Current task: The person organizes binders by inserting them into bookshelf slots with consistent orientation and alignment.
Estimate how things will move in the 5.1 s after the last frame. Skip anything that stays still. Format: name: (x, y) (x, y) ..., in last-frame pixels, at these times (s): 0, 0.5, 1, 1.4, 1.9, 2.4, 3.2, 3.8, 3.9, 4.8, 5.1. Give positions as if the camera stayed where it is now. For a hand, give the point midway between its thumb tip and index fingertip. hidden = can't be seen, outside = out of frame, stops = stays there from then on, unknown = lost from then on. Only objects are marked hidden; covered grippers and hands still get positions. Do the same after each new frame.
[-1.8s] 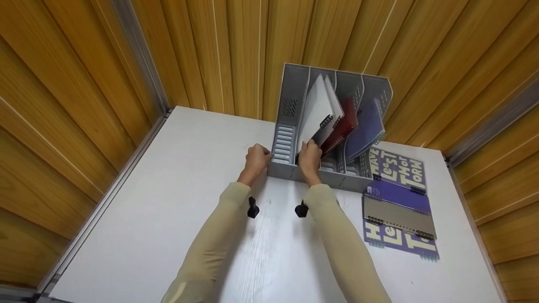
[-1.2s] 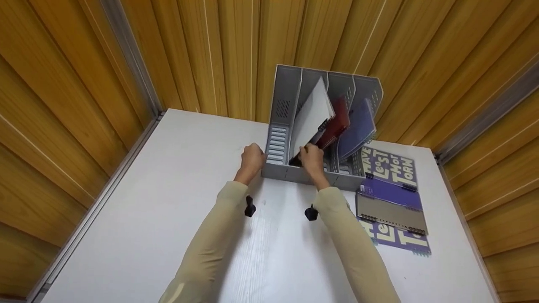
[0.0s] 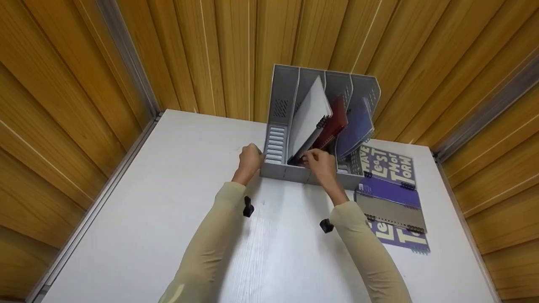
lettered notebook with light blue rings: (398, 234) (398, 234) (398, 234) (398, 234) (394, 235) (391, 234) (375, 231) (366, 228) (363, 227) (347, 207) (343, 201)
left hand: (268, 159) (268, 161) (268, 159) (278, 177) (322, 219) (334, 229) (332, 219) (336, 216) (335, 216) (331, 203) (331, 200)
right hand: (310, 156) (332, 181) (363, 212) (394, 235) (394, 240) (377, 241) (355, 242) (340, 241) (338, 240) (334, 227) (331, 219)

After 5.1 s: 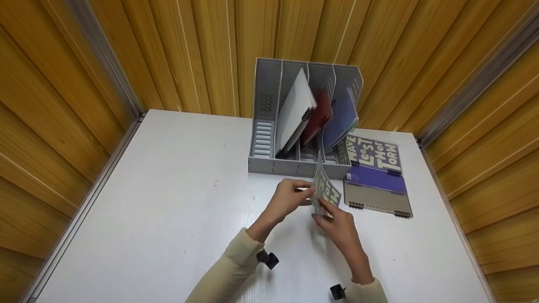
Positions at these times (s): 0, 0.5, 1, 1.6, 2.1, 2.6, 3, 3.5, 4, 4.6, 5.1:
lettered notebook with light blue rings: (325, 190) (317, 175) (310, 168) (305, 165) (306, 165) (306, 166) (304, 162) (296, 156) (293, 147) (284, 119) (270, 119)
left hand: (320, 190) (323, 189) (324, 187) (328, 186) (307, 181) (264, 160) (256, 151) (257, 155) (254, 157) stops
right hand: (320, 209) (317, 206) (311, 204) (309, 204) (312, 200) (312, 198) (309, 192) (302, 186) (297, 177) (287, 150) (274, 145)

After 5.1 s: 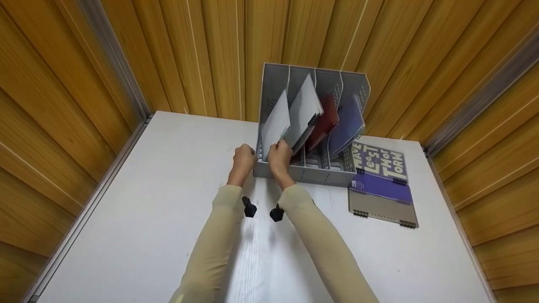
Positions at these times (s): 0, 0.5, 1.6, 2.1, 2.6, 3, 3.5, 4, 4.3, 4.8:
gray-brown binder notebook: (382, 208) (382, 208) (382, 208) (382, 208) (382, 208) (382, 208) (383, 208) (382, 208) (379, 210) (369, 223)
left hand: (259, 163) (259, 160) (258, 159) (258, 160) (260, 162) (259, 162) (262, 178) (294, 195) (308, 204) (327, 217)
right hand: (280, 150) (272, 141) (275, 137) (278, 152) (300, 182) (346, 202) (381, 214) (376, 214) (370, 219) (354, 236)

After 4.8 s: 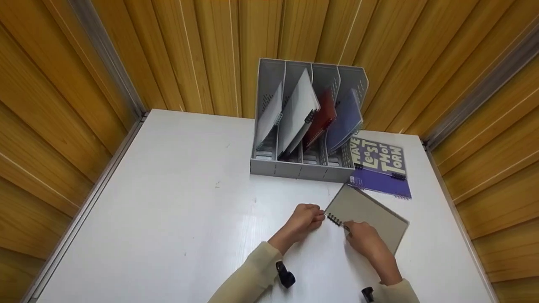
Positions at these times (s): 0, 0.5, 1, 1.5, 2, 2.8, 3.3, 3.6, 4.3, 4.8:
gray-brown binder notebook: (367, 220) (357, 220) (341, 213) (321, 197) (308, 186) (307, 164) (289, 162) (282, 161) (280, 159) (301, 151)
left hand: (325, 214) (324, 211) (315, 209) (312, 198) (309, 193) (312, 188) (314, 187) (310, 181) (304, 174) (264, 153)
right hand: (352, 232) (337, 240) (330, 235) (321, 221) (310, 210) (298, 204) (294, 208) (299, 200) (297, 193) (306, 179)

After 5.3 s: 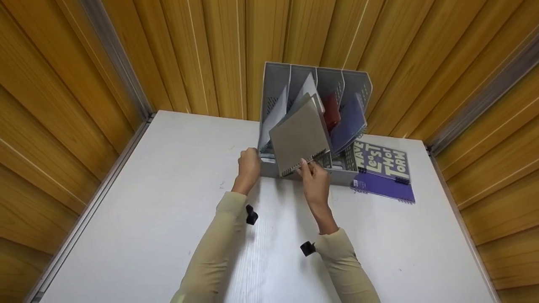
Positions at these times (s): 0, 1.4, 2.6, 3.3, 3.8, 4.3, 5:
gray-brown binder notebook: (299, 137) (273, 124) (273, 115) stops
right hand: (305, 167) (271, 150) (273, 136) stops

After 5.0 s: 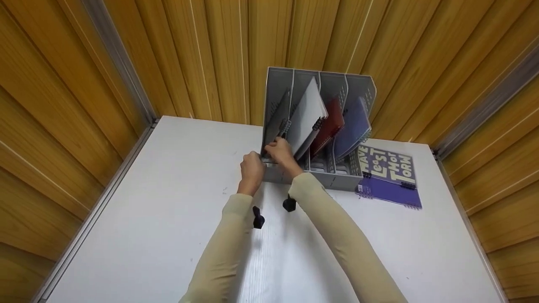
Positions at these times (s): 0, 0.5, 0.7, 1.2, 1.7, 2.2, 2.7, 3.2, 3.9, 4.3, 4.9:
purple notebook with white line pattern: (389, 191) (389, 191) (389, 191) (389, 191) (389, 191) (388, 192) (388, 199) (382, 223) (374, 227) (367, 229) (356, 231)
lettered notebook with black rings: (387, 165) (387, 165) (387, 165) (387, 165) (387, 165) (387, 165) (389, 173) (390, 195) (390, 205) (389, 210) (388, 212)
left hand: (266, 165) (266, 165) (266, 166) (265, 162) (278, 190) (317, 218) (330, 223) (338, 226) (337, 222) (332, 214) (333, 222)
right hand: (276, 144) (297, 169) (320, 187) (379, 217) (399, 214) (392, 198) (384, 212) (377, 236) (367, 238) (358, 241) (344, 249)

